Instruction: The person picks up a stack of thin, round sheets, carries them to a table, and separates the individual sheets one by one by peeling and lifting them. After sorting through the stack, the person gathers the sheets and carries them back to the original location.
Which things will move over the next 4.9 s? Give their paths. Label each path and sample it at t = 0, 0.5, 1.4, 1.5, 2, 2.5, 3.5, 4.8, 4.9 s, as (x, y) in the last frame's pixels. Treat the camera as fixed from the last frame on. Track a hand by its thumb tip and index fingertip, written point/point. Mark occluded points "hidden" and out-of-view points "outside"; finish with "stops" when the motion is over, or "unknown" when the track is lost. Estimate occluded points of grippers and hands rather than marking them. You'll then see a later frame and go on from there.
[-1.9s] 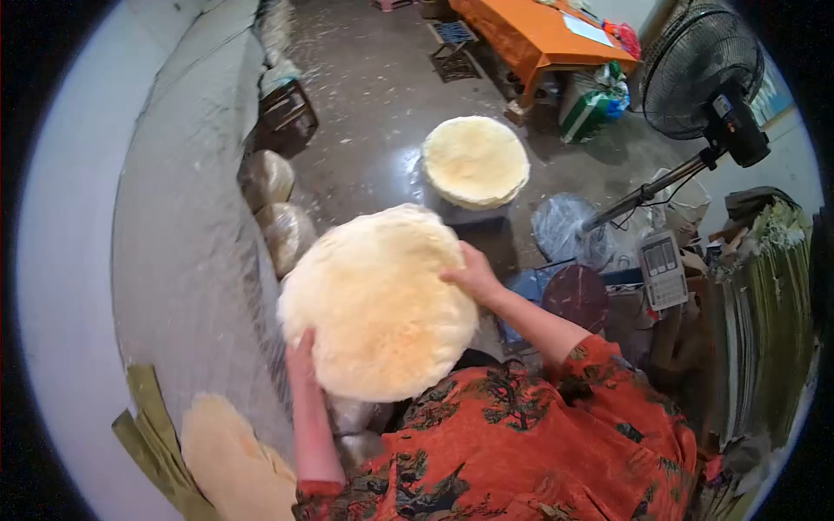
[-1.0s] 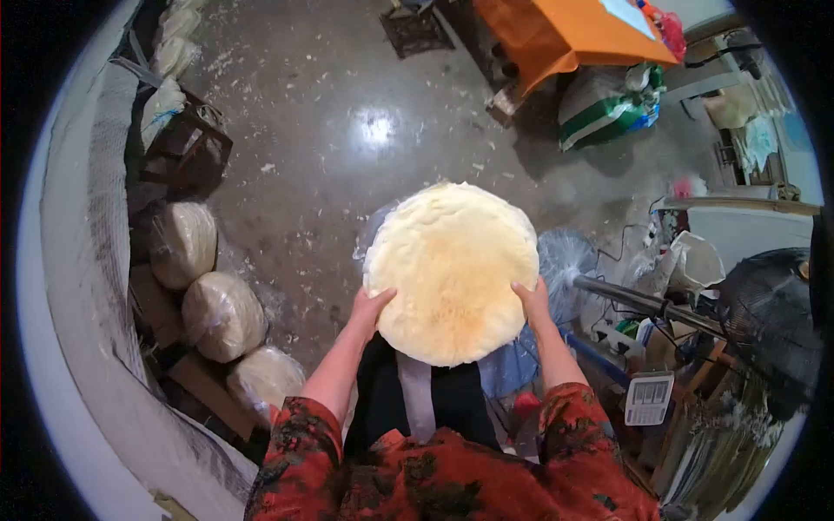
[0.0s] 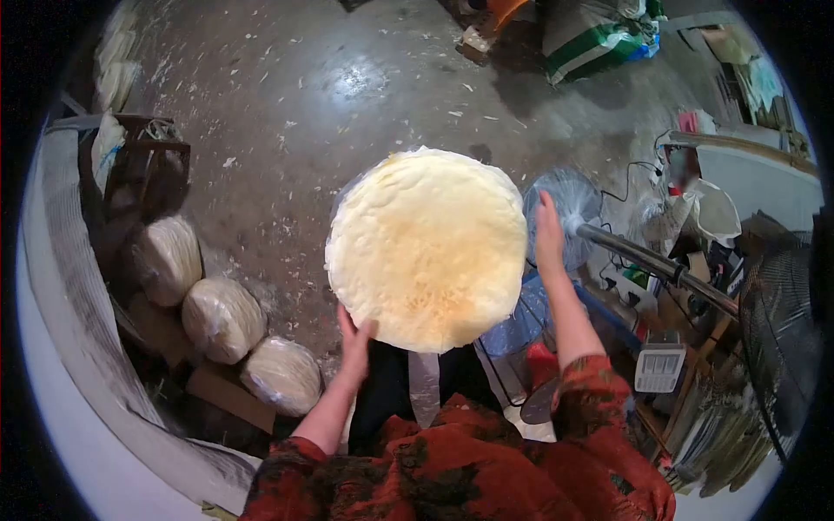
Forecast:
left hand: (362, 312)/(344, 295) (364, 287)/(351, 289) (388, 325)/(374, 300) (336, 360)/(323, 348) (372, 460)/(369, 457) (404, 457)/(401, 454) (457, 503)/(457, 499) outside outside
right hand: (540, 211)/(543, 199) (477, 173)/(497, 145) (525, 279)/(537, 278) (524, 351)/(537, 348) (327, 237)/(324, 225) (332, 209)/(338, 203) outside outside outside

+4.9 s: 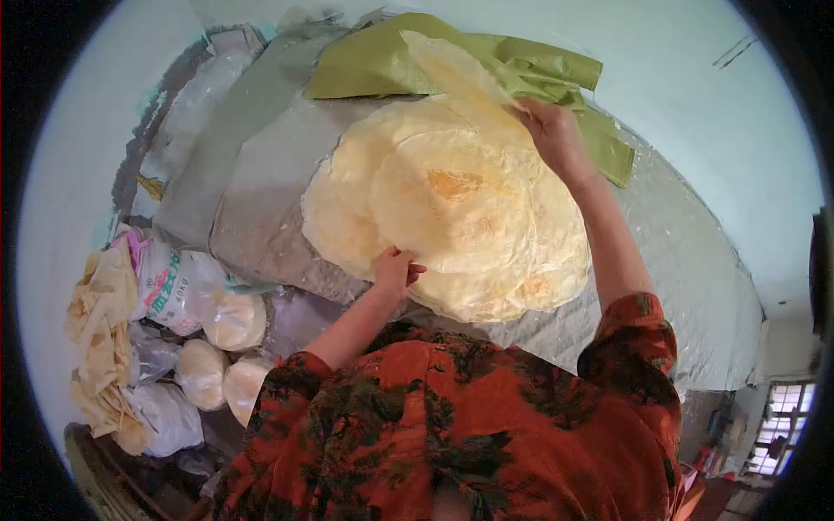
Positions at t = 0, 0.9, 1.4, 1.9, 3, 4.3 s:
stack of thin round pale-yellow sheets: (459, 76) (461, 126) (424, 192) (434, 192) (458, 16) (361, 117)
left hand: (415, 252)/(413, 250) (391, 242)/(387, 239) (406, 264)/(411, 246) (413, 265)/(416, 256) (349, 190)/(346, 189) (352, 170)/(363, 172)
right hand: (516, 127)/(508, 116) (495, 212)/(485, 202) (449, 269)/(447, 259) (481, 217)/(481, 215) (495, 72)/(492, 63) (388, 180)/(386, 173)

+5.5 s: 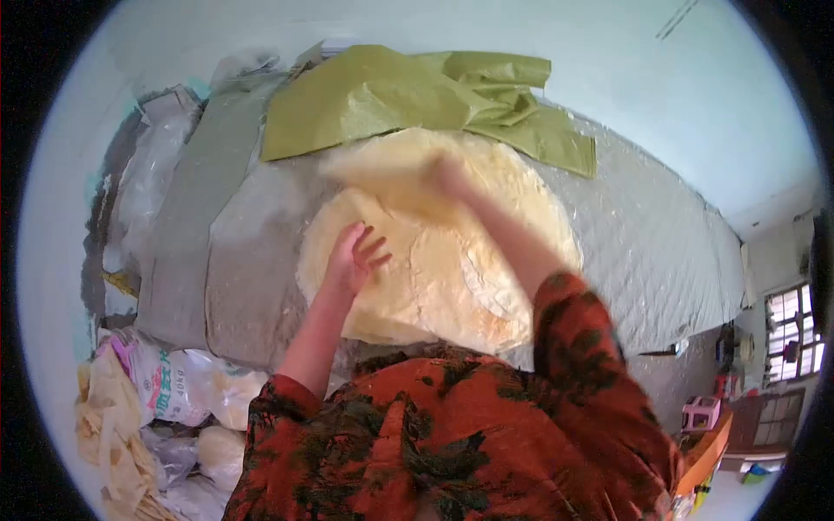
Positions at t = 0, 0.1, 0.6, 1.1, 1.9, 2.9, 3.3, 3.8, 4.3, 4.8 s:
stack of thin round pale-yellow sheets: (391, 169) (442, 110) (515, 160) (528, 99) (445, 155) (457, 153) (450, 156) (477, 104) (457, 154) (454, 151)
left hand: (362, 232)/(369, 228) (365, 234)/(367, 230) (396, 202)/(382, 203) (410, 175)/(412, 174) (409, 180)/(414, 178) (396, 171)/(377, 162) (400, 166)/(410, 171) (402, 191)/(387, 186) (409, 169)/(405, 170) (415, 188)/(421, 192)
right hand: (423, 172)/(434, 170) (476, 96)/(483, 93) (510, 201)/(503, 191) (542, 130)/(538, 124) (448, 183)/(459, 175) (469, 176)/(471, 173) (438, 189)/(450, 182) (479, 141)/(474, 136) (464, 183)/(465, 178) (466, 154)/(477, 145)

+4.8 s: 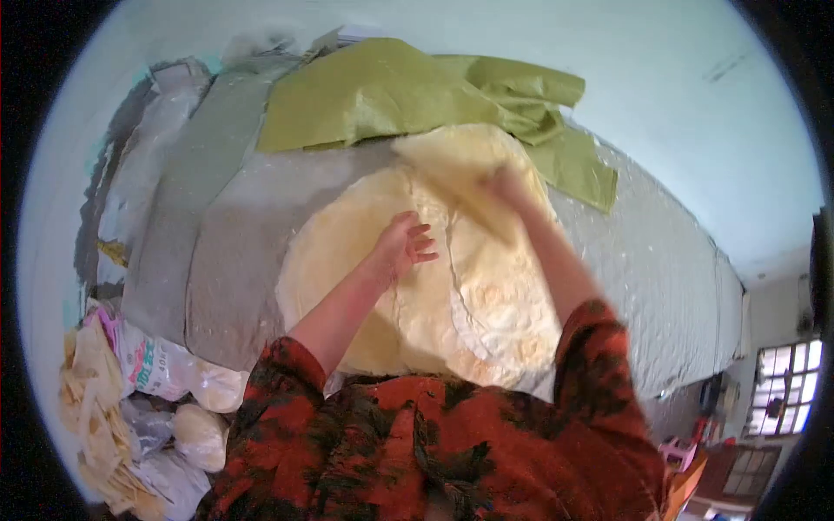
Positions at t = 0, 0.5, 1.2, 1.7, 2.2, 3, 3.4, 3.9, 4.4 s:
stack of thin round pale-yellow sheets: (463, 176) (474, 246) (471, 293) (439, 301) (442, 304) (441, 291) (431, 288) (430, 288) (465, 214)
left hand: (411, 214)/(418, 217) (377, 285)/(413, 286) (390, 319)/(391, 305) (370, 324)/(377, 309) (370, 329)/(372, 308) (371, 308)/(370, 278) (367, 316)/(368, 290) (371, 308)/(378, 302) (331, 253)/(352, 247)
right hand: (475, 182)/(490, 172) (470, 333)/(459, 317) (555, 344)/(517, 338) (522, 307)/(504, 305) (523, 310)/(508, 308) (527, 288)/(508, 286) (504, 300)/(498, 297) (477, 358)/(505, 319) (532, 244)/(535, 220)

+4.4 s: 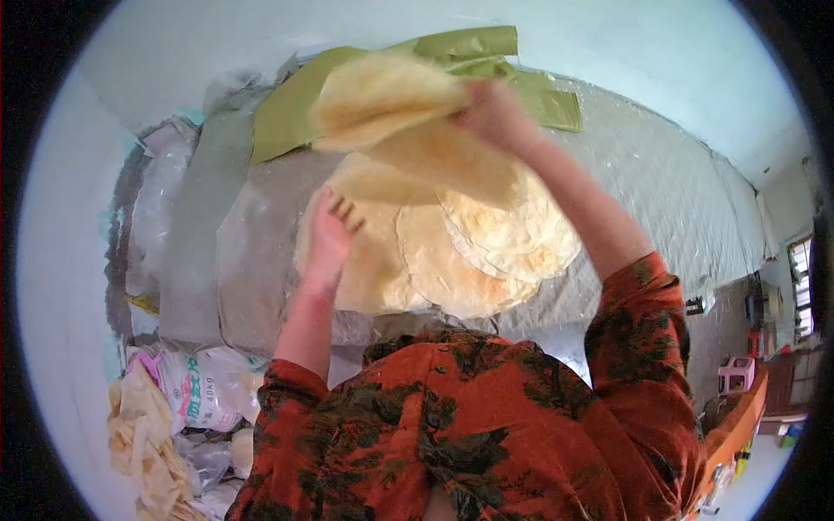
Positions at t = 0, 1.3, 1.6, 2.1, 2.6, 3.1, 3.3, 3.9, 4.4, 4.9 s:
stack of thin round pale-yellow sheets: (410, 124) (570, 265) (613, 386) (651, 472) (632, 458) (641, 456) (642, 453) (642, 453) (642, 453) hidden
bunch of creased thin round sheets: hidden hidden hidden hidden hidden hidden hidden hidden (564, 229) (499, 192)
left hand: (326, 195)/(344, 193) (507, 243)/(496, 223) (614, 354)/(621, 336) (660, 445)/(665, 436) (637, 433)/(641, 426) (644, 432)/(645, 427) (650, 428)/(654, 419) (646, 411)/(653, 397) (550, 385)/(547, 379) (472, 241)/(469, 233)
right hand: (462, 120)/(460, 106) (605, 304)/(619, 298) (611, 429)/(620, 429) (633, 504)/(636, 507) (610, 484)/(606, 490) (617, 485)/(616, 489) (614, 498)/(607, 499) (599, 481)/(595, 483) (626, 393)/(625, 392) (504, 250)/(505, 223)

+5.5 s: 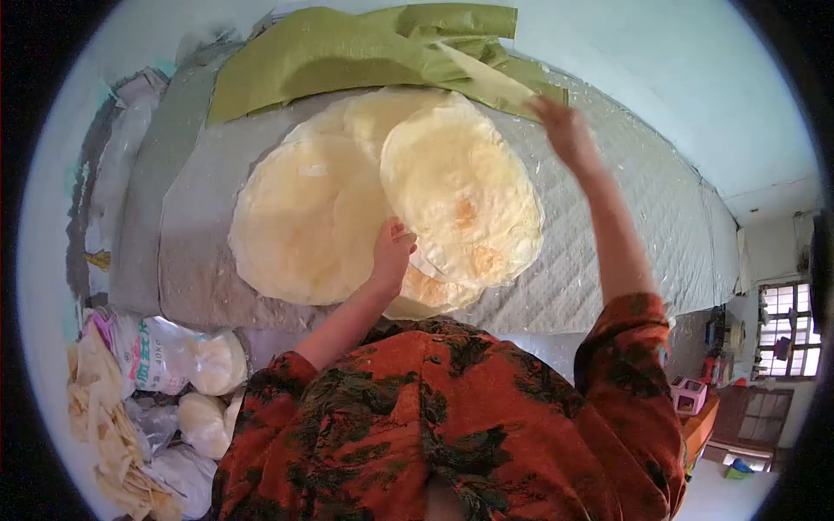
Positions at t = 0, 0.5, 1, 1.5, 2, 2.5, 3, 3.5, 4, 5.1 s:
bunch of creased thin round sheets: (489, 78) (455, 169) (533, 113) (485, 208) (549, 101) (471, 202) (530, 65) (421, 203) (437, 204) (422, 211)
left hand: (413, 233)/(407, 224) (421, 199)/(424, 197) (426, 235)/(419, 228) (448, 221)/(435, 209) (404, 239)/(387, 230) (415, 219)/(417, 217) (356, 264)/(344, 254) (360, 281)/(350, 271) (356, 261)/(348, 258) (352, 238)/(356, 244)
right hand: (533, 114)/(525, 108) (431, 223)/(434, 204) (533, 147)/(531, 140) (458, 254)/(466, 234) (557, 142)/(556, 140) (439, 254)/(450, 234) (563, 100)/(568, 98) (429, 261)/(439, 253) (439, 260)/(447, 249) (439, 259)/(451, 252)

